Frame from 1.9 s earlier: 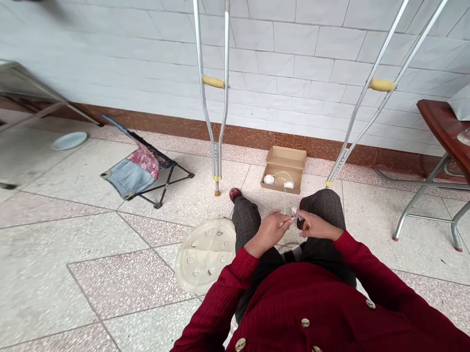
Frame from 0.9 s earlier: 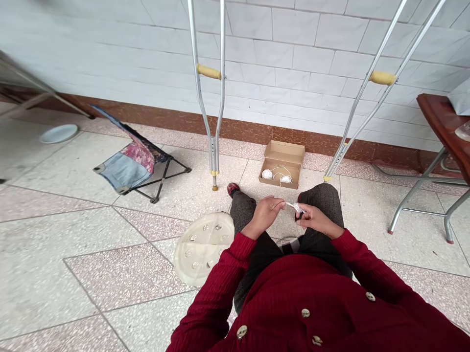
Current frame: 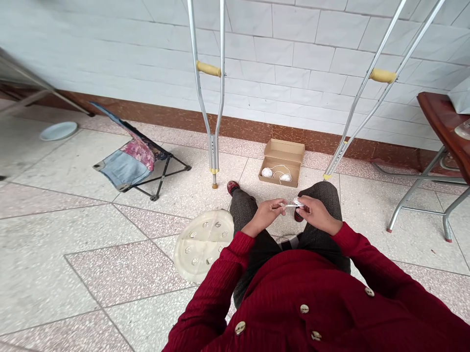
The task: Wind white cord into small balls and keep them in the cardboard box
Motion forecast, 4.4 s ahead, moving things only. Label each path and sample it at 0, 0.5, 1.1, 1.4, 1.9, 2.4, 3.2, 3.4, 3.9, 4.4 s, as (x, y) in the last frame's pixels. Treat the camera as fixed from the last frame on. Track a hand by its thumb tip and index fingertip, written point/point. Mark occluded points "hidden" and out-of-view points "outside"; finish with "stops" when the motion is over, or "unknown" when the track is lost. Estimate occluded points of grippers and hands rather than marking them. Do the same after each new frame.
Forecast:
white cord bundle: (297, 203) (296, 213) (295, 216) (294, 214) (297, 207) stops
left hand: (287, 207)/(289, 206) (295, 207)/(299, 214) (295, 210)/(297, 220) (295, 208)/(297, 215) (295, 203)/(299, 208) (296, 203)/(299, 208) (298, 207)/(300, 212) stops
right hand: (299, 210)/(298, 211) (301, 216)/(294, 218) (302, 221)/(295, 223) (302, 220)/(292, 217) (312, 206)/(309, 193) (305, 204)/(299, 207) (300, 206)/(299, 209) (300, 206)/(299, 209) (298, 211)/(295, 209) (301, 208)/(296, 210)

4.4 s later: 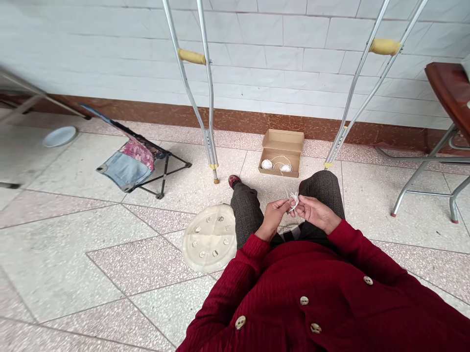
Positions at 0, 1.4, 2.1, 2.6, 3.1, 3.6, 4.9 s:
white cord bundle: (295, 200) (295, 191) (294, 185) (298, 192) (287, 223) (284, 202) (286, 186)
left hand: (294, 201)/(298, 205) (291, 207)/(291, 218) (291, 208)/(290, 216) (286, 196)/(285, 202) (278, 193)/(277, 200) (281, 201)/(282, 208) (285, 203)/(285, 212)
right hand: (298, 201)/(293, 202) (298, 198)/(292, 191) (300, 206)/(291, 184) (299, 212)/(290, 197) (299, 240)/(284, 224) (297, 227)/(279, 202) (294, 209)/(280, 186)

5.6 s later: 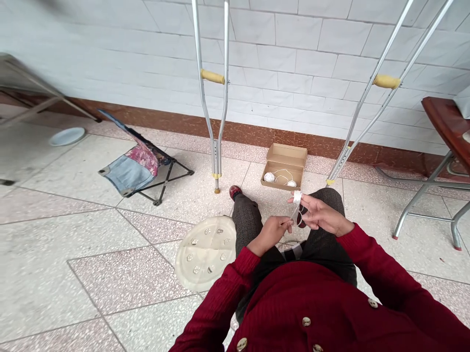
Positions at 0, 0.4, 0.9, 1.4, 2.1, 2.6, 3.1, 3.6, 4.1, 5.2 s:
white cord bundle: (297, 198) (293, 224) (291, 233) (300, 196) (300, 196) (297, 221) (291, 225) (303, 199) (295, 223) (295, 211)
left hand: (292, 221)/(290, 232) (288, 203)/(286, 210) (289, 214)/(286, 223) (296, 220)/(293, 229) (295, 221)/(292, 230) (289, 205)/(286, 211) (287, 217)/(285, 226) (295, 220)/(293, 229) (289, 206)/(286, 212) (289, 217)/(287, 227)
right hand: (305, 219)/(294, 195) (299, 242)/(289, 228) (307, 260)/(287, 232) (304, 220)/(295, 196) (303, 218)/(296, 196) (299, 241)/(292, 227) (304, 254)/(286, 226) (304, 219)/(297, 197) unknown

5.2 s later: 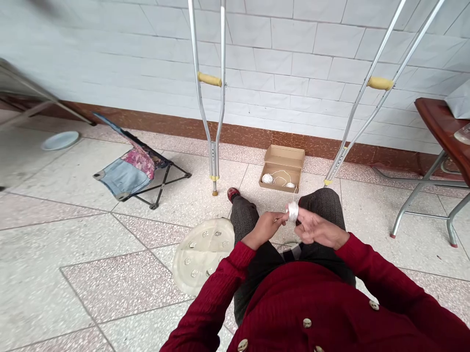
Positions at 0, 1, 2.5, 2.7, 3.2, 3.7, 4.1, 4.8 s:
white cord bundle: (293, 211) (293, 228) (294, 222) (300, 200) (299, 211) (300, 206) (299, 208) (299, 215)
left hand: (287, 217)/(285, 227) (289, 208)/(285, 214) (290, 208)/(286, 215) (292, 216)/(291, 225) (294, 209)/(297, 214) (296, 217)/(301, 211) (297, 216)/(302, 213) (300, 225)/(304, 222)
right hand: (304, 239)/(289, 211) (299, 252)/(289, 233) (298, 243)/(290, 226) (301, 221)/(294, 202) (307, 231)/(296, 215) (306, 220)/(297, 210) (303, 215)/(295, 214) (305, 216)/(299, 219)

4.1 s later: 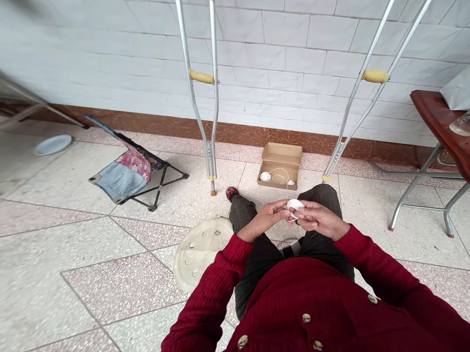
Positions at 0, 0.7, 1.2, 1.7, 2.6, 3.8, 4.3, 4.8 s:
white cord bundle: (295, 205) (295, 212) (294, 212) (298, 215) (301, 208) (298, 203) (297, 211) (298, 213)
left hand: (293, 213)/(299, 210) (297, 222)/(301, 218) (296, 219)/(298, 219) (299, 225)/(303, 223) (296, 229)/(297, 227) (295, 221)/(294, 229) (291, 207)/(292, 209) (299, 206)/(299, 209)
right hand: (299, 212)/(292, 211) (301, 213)/(295, 216) (297, 217)/(292, 217) (300, 218)/(296, 218) (303, 208)/(299, 210) (299, 207)/(298, 205) (297, 214)/(294, 211) (303, 214)/(302, 209)

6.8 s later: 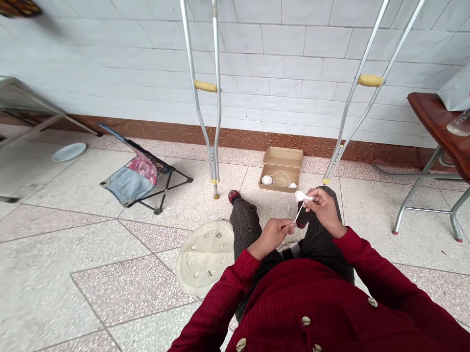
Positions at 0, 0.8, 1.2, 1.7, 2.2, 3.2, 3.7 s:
white cord bundle: (301, 197) (298, 200) (303, 196) (300, 197) (298, 198) (290, 215) (303, 204)
left hand: (295, 224)/(294, 235) (295, 215)/(296, 210) (287, 216)/(289, 212) (292, 209)/(292, 199) (296, 219)/(293, 232) (288, 205)/(289, 212) (278, 209)/(278, 219)
right hand: (306, 201)/(310, 198) (302, 203)/(305, 202) (307, 199)/(310, 198) (305, 200)/(306, 198) (300, 201)/(302, 200) (296, 215)/(298, 213) (308, 206)/(308, 204)

